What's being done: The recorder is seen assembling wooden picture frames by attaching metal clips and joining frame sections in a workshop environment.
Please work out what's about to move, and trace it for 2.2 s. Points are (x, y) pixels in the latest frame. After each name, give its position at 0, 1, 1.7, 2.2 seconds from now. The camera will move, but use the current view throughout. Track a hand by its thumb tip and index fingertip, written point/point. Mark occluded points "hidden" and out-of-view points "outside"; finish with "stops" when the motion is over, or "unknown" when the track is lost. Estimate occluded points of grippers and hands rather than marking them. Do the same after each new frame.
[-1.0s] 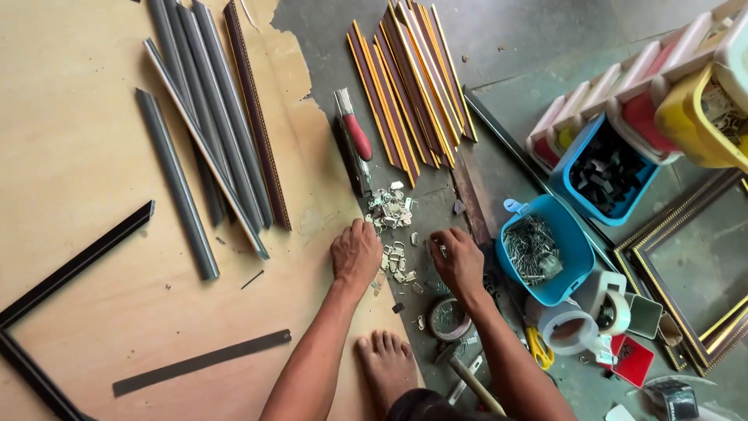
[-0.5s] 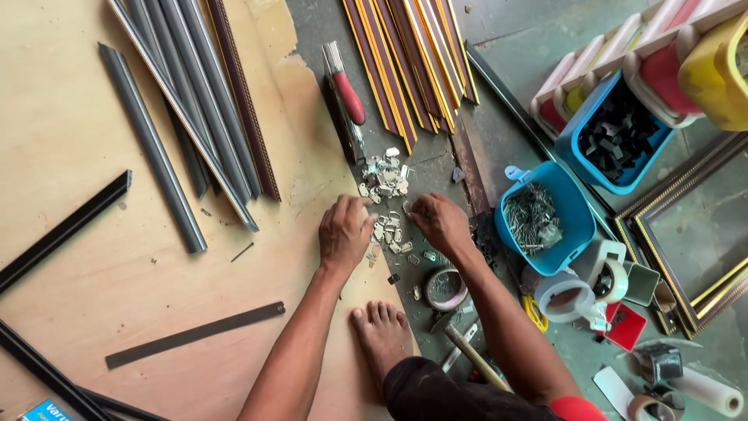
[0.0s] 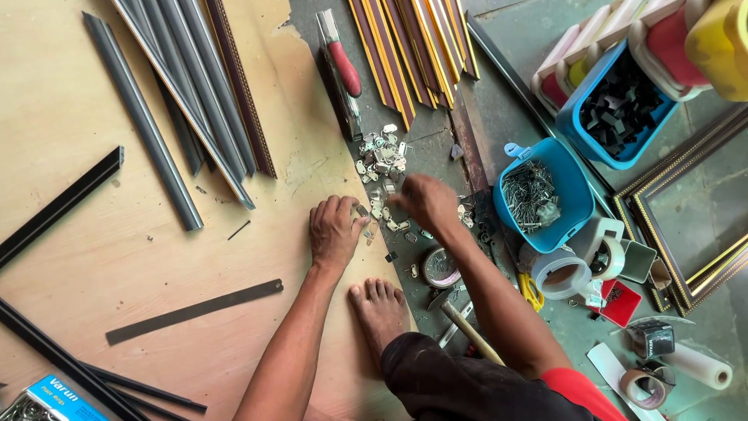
left hand: (369, 223)/(356, 206) (369, 197)/(365, 181) (366, 202)/(364, 190) (672, 229)/(709, 202)
right hand: (389, 202)/(408, 199) (399, 196)/(407, 189) (391, 208)/(398, 203) outside

